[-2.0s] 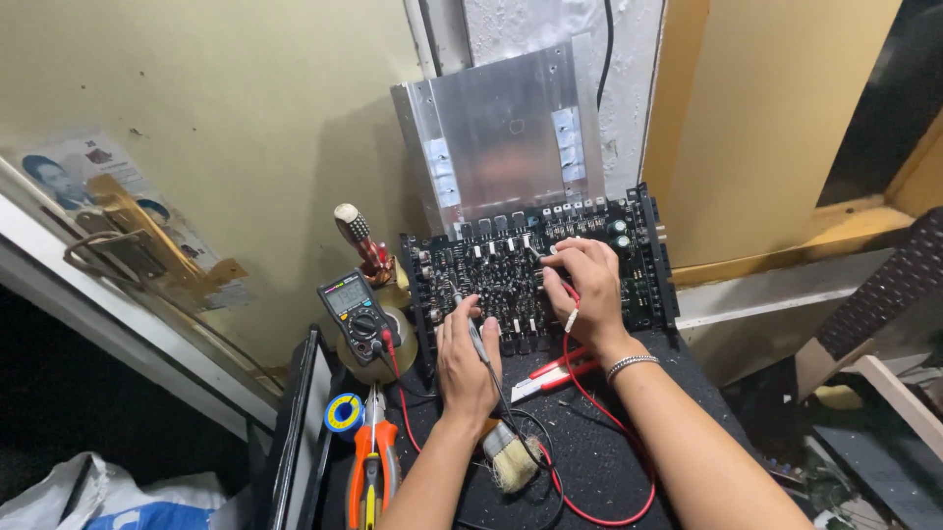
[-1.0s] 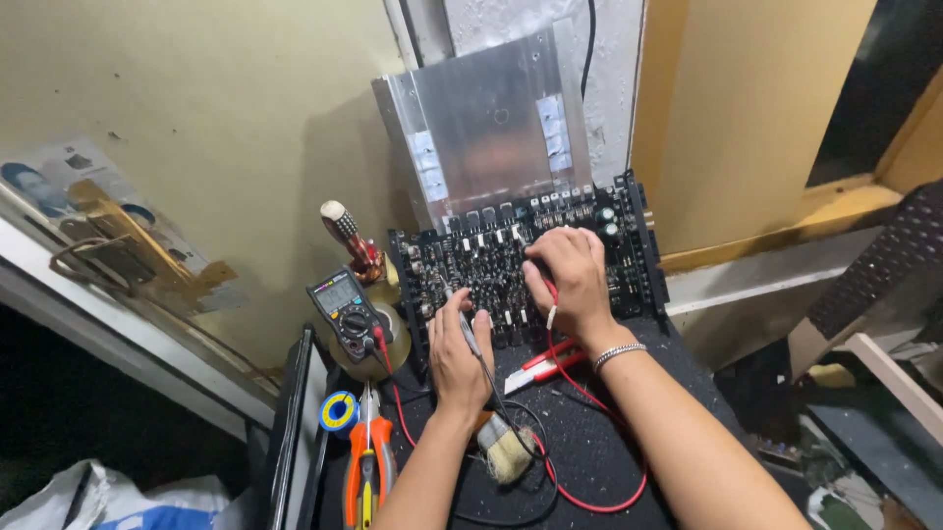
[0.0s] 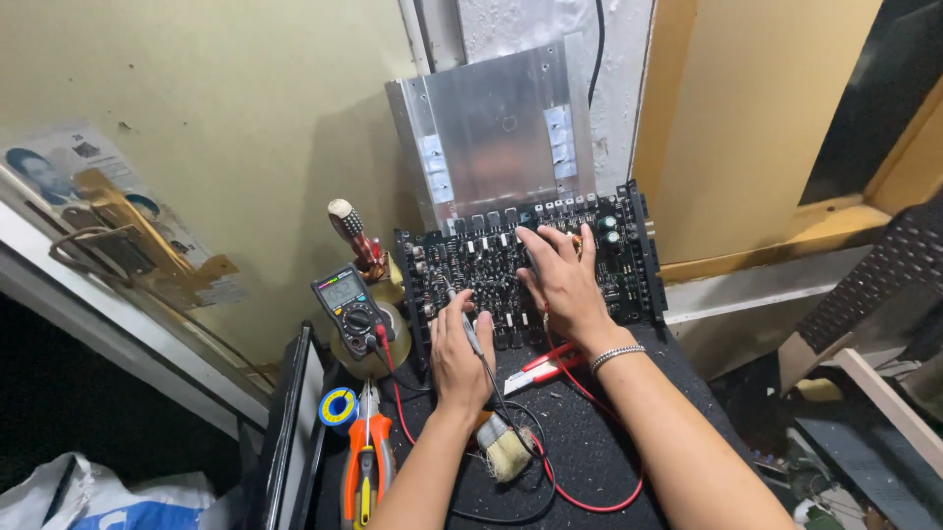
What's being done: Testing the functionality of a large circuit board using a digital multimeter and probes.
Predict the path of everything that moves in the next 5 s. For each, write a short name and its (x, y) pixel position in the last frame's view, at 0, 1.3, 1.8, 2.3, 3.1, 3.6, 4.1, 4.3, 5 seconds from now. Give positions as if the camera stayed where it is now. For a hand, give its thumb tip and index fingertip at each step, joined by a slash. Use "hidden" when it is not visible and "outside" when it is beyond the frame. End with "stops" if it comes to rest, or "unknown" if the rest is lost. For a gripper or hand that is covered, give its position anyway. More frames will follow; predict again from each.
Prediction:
red multimeter probe: (541, 294) hidden (559, 300) (555, 294) (553, 299) (550, 307) (558, 284) (569, 279) (597, 238)
right hand: (519, 269)/(520, 228) (533, 257)/(531, 233) (529, 267)/(528, 248) (532, 263)/(530, 245) (529, 263)/(529, 243) (529, 260)/(531, 236) (534, 258)/(535, 243) (543, 249)/(546, 235) (547, 226)/(543, 218)

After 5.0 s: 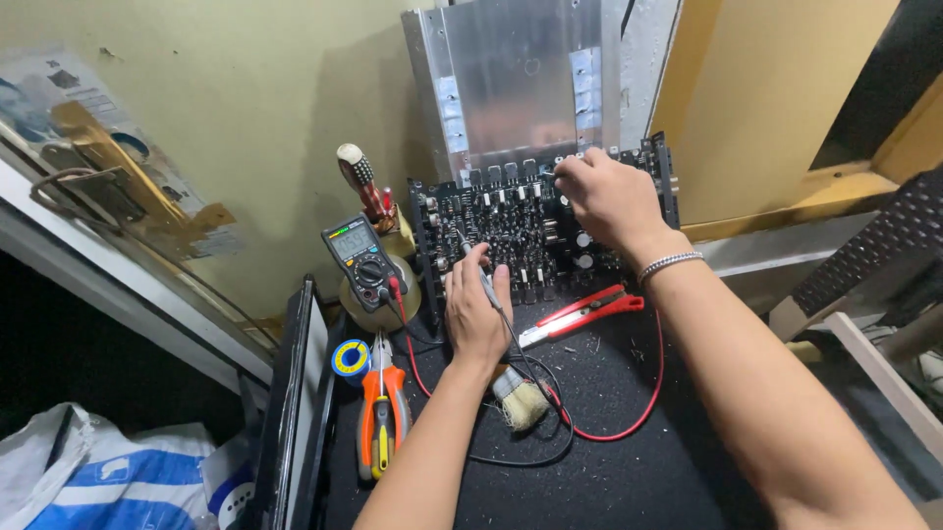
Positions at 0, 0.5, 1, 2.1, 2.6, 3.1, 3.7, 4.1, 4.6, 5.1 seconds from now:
red multimeter probe: (616, 193) (636, 166) (626, 161) (636, 170) (622, 161) (619, 156) (636, 168) (627, 164) (618, 151) (635, 159)
right hand: (564, 179)/(560, 170) (558, 181)/(561, 184) (541, 182)/(552, 184) (554, 181)/(563, 187) (540, 184)/(552, 185) (540, 189)/(549, 190) (551, 187)/(559, 187) (544, 186)/(550, 184) (540, 189)/(546, 186) (551, 194)/(563, 195)

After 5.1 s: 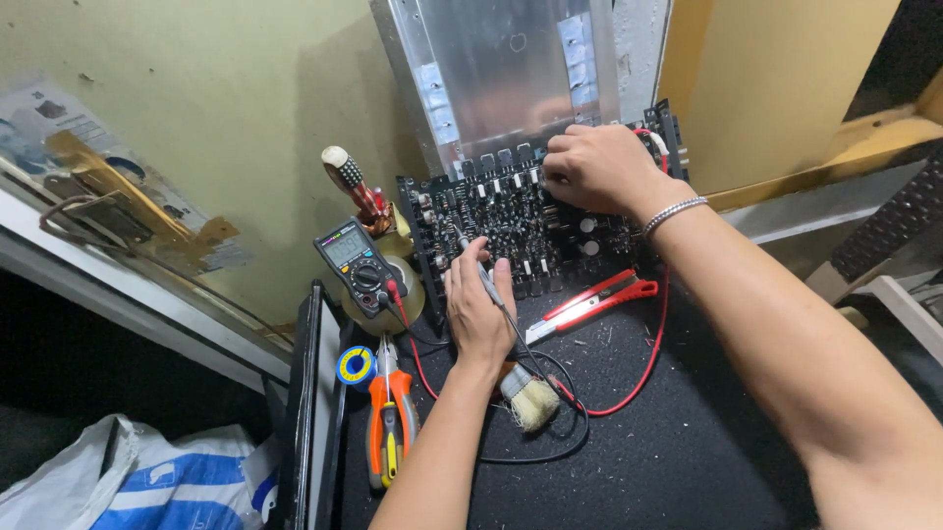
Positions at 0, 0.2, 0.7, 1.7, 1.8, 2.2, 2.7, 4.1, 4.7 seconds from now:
red multimeter probe: (638, 131) (656, 147) (611, 231) (649, 166) (638, 150) (627, 138) (628, 139) (645, 153) hidden
left hand: (500, 263)/(484, 241) (500, 262)/(485, 240) (502, 251)/(507, 250) (511, 255)/(506, 270) (500, 252)/(500, 265) (487, 256)/(493, 259) (486, 255)/(495, 260) (489, 254)/(495, 260) (498, 256)/(496, 252)
right hand: (549, 177)/(563, 177) (555, 172)/(566, 173) (516, 259)/(514, 248) (555, 170)/(558, 174) (547, 162)/(555, 168) (548, 162)/(551, 171) (545, 162)/(553, 174) (554, 149)/(563, 153) (556, 182)/(553, 174)

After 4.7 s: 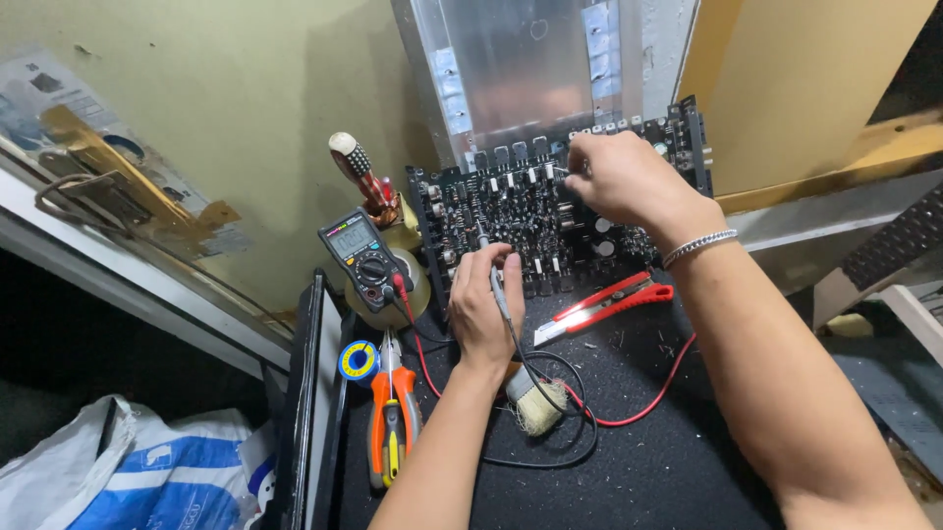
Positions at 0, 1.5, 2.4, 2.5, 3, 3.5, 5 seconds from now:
right hand: (575, 180)/(571, 171) (578, 178)/(561, 172) (567, 190)/(553, 179) (561, 192)/(550, 179) (555, 193)/(547, 172) (565, 187)/(555, 165) (565, 196)/(557, 172)

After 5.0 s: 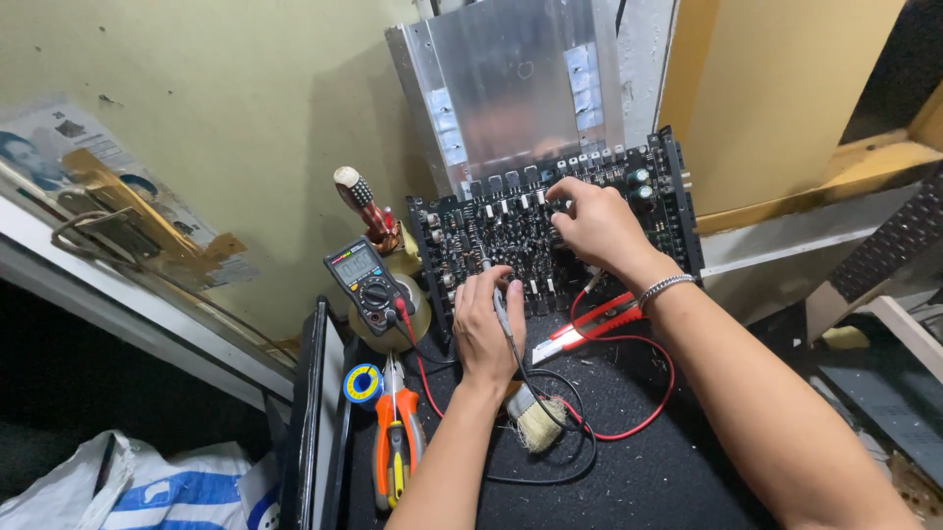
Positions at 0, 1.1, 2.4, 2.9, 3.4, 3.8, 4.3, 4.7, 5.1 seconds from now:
right hand: (555, 220)/(546, 198) (558, 212)/(546, 193) (556, 215)/(550, 201) (554, 214)/(551, 197) (556, 215)/(543, 195) (548, 209)/(538, 190) (567, 196)/(556, 179) (557, 210)/(551, 197) (556, 212)/(544, 195)

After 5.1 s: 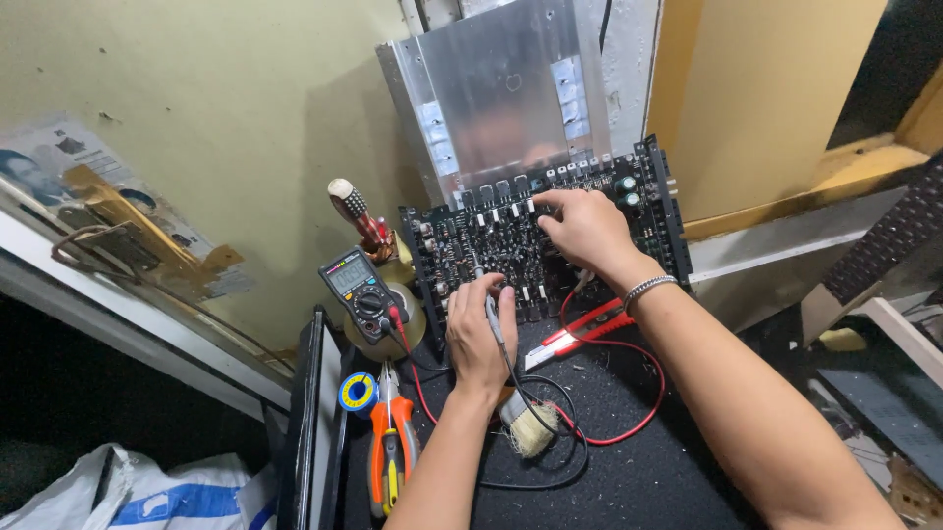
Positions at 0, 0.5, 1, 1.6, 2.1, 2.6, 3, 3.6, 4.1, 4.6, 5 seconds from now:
red multimeter probe: (588, 272) (588, 272) (588, 272) (585, 262) (570, 240) (565, 243) (570, 242) (572, 255) (571, 252) stops
right hand: (544, 220)/(533, 204) (545, 215)/(532, 200) (610, 158)/(602, 123) (572, 239)/(568, 227) (556, 239)/(555, 228) (555, 239)/(554, 231) (560, 233)/(558, 227) (561, 245)/(556, 238) stops

